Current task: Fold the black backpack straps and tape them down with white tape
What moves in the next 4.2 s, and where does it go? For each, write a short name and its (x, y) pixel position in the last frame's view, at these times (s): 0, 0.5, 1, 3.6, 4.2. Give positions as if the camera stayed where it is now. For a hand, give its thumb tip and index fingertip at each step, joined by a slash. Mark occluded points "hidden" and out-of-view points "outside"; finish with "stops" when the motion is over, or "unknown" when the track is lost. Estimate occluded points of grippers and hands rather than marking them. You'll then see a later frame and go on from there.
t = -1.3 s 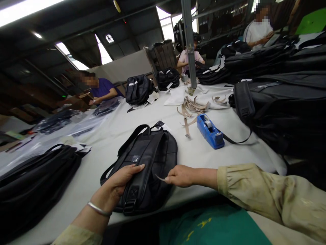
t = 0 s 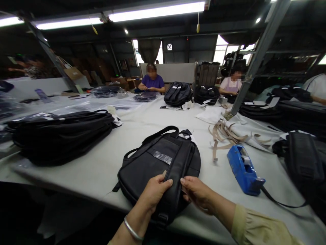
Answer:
black backpack: (159, 169) (159, 169) (157, 169) (164, 162) (159, 170)
white and tan paper strip: (182, 185) (171, 181) (166, 173) (175, 179) (171, 180)
left hand: (174, 182)/(174, 181) (172, 184)/(171, 186) (171, 178)/(171, 186) (172, 178)/(170, 182) (172, 180)/(172, 188)
right hand: (181, 183)/(181, 189) (185, 187)/(184, 184) (165, 169)/(169, 177) (260, 190)/(259, 193) (175, 182)/(176, 187)

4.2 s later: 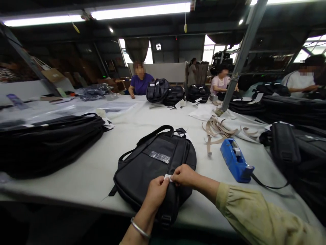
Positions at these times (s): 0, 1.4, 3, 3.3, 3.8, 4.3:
black backpack: (155, 169) (157, 167) (173, 165) (169, 165) stops
white and tan paper strip: (168, 178) (172, 178) (201, 167) stops
left hand: (169, 177)/(170, 185) (168, 173)/(168, 182) (171, 187)/(168, 180) (198, 176)/(187, 170) (199, 180)/(193, 176) (201, 182)/(195, 176)

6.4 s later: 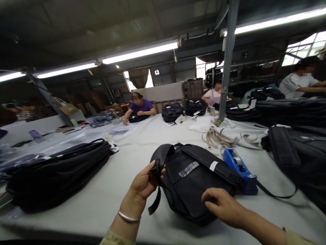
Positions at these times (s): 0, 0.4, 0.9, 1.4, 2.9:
black backpack: (193, 180) (203, 181) (198, 181) (195, 181) (198, 183)
left hand: (157, 162)/(161, 164) (169, 162)/(173, 164) (166, 150)/(172, 151) (165, 150)/(170, 152) (165, 150)/(166, 150)
right hand: (210, 205)/(203, 205) (177, 183)/(177, 190) (174, 178)/(176, 180) (170, 175)/(172, 179) (167, 165)/(170, 168)

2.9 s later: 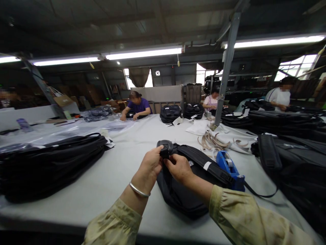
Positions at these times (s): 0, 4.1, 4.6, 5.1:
black backpack: (193, 178) (182, 179) (185, 179) (182, 179)
white and tan paper strip: hidden (189, 148) (162, 200) (178, 208)
left hand: (165, 146)/(166, 146) (161, 187)/(163, 191) (160, 183)/(161, 186) (159, 186)/(158, 186)
right hand: (166, 160)/(168, 163) (197, 147)/(193, 148) (166, 200)/(166, 199) (159, 186)/(160, 189)

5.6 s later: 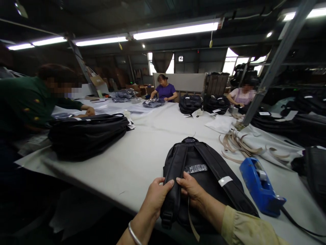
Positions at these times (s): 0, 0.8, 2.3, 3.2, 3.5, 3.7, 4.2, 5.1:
white and tan paper strip: (191, 219) (189, 191) (183, 191) (168, 182) (170, 179) (169, 177) (174, 179) (170, 180)
left hand: (175, 180)/(170, 179) (178, 183)/(178, 184) (175, 184)/(174, 183) (175, 187)/(175, 190) (177, 183)/(178, 184) (178, 182)/(177, 188) (175, 179)/(177, 187) (176, 180)/(177, 187)
right hand: (177, 178)/(176, 174) (190, 191)/(193, 194) (186, 193)/(188, 193) (169, 183)/(170, 184) (174, 173)/(174, 172) (172, 179)/(169, 177) (171, 175)/(165, 165) (176, 188)/(170, 181)

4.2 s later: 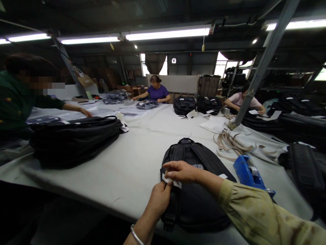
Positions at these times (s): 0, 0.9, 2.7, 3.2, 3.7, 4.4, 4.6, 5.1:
white and tan paper strip: (172, 181) (169, 181) hidden (172, 187) (173, 190) (172, 188) (171, 187) (170, 184)
right hand: (169, 177)/(162, 167) (174, 190)/(168, 183) (275, 194)/(272, 197) (266, 204)/(267, 210) (178, 189)/(179, 192) (180, 193)/(179, 194) (180, 195)/(179, 193) (176, 194)/(176, 193)

